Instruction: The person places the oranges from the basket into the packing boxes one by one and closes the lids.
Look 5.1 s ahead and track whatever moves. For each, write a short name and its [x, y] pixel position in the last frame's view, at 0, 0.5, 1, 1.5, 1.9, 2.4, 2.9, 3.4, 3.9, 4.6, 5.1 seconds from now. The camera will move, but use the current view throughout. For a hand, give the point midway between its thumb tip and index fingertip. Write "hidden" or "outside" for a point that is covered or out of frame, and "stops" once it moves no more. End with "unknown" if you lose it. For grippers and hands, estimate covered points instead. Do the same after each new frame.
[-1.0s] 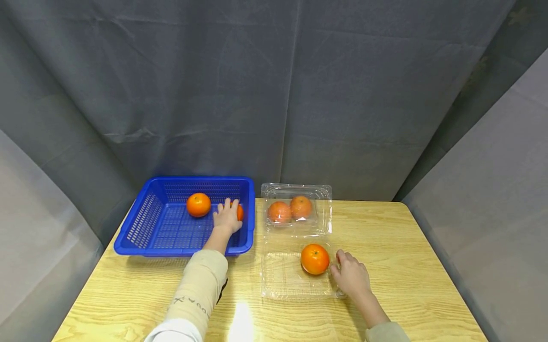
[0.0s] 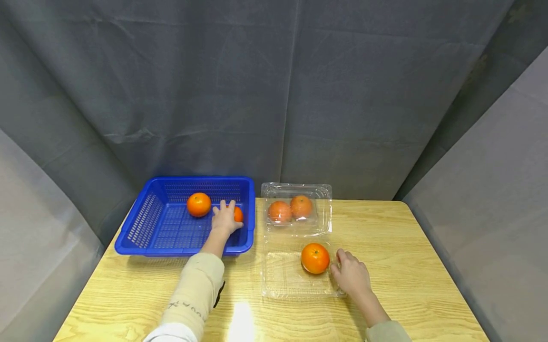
orange: [232, 216] [231, 216] [232, 212] [237, 209] [250, 208] [272, 221] [285, 239] [293, 258] [296, 269] [298, 274] [300, 276]
left hand: [248, 211] [247, 210] [247, 208] [252, 206] [264, 207] [286, 221] [300, 240] [308, 258] [311, 268] [312, 274] [313, 274]

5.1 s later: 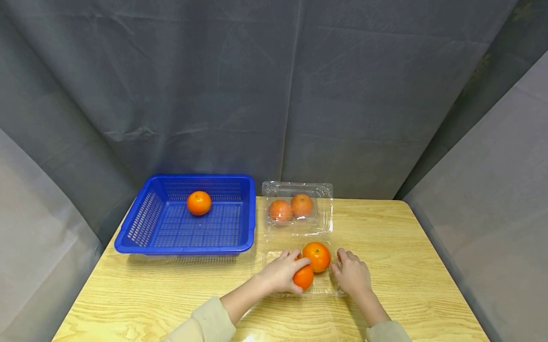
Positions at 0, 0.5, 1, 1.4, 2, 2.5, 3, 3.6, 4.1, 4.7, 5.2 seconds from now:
left hand: [314, 274] [314, 277] [315, 278] [313, 278] [313, 271] [302, 242] [274, 215] [250, 202] [232, 201] [224, 201] [219, 203]

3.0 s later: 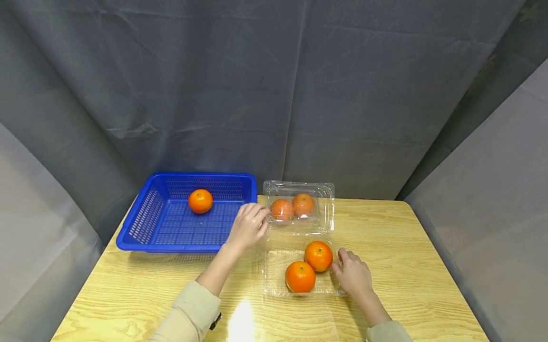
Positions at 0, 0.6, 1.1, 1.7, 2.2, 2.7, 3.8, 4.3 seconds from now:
left hand: [275, 214] [252, 201] [233, 200] [225, 200] [221, 201] [220, 201] [219, 202] [219, 206]

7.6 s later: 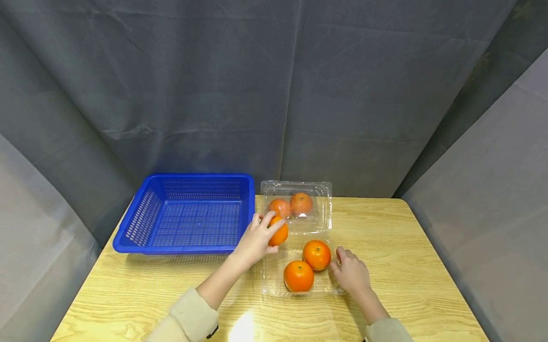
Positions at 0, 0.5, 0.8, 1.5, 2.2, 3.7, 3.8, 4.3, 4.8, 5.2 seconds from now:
orange: [275, 230] [282, 245] [284, 250] [281, 253] stops
left hand: [290, 233] [297, 248] [298, 253] [296, 256] [296, 258] [291, 216] [287, 209] [276, 189] [272, 186] [273, 184]

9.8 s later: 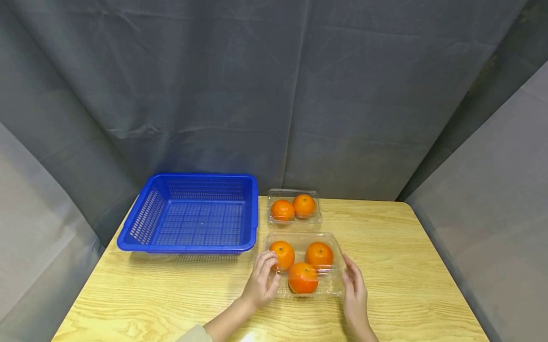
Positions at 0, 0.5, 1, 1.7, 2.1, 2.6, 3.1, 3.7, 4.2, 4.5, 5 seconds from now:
left hand: [285, 266] [285, 277] [281, 277] [272, 276] [274, 290] [276, 291] [275, 291] [272, 280] [280, 274] [289, 277] [289, 275]
right hand: [351, 262] [348, 273] [350, 276] [352, 275] [349, 287] [350, 290] [350, 290] [351, 279] [347, 275] [339, 278] [336, 276]

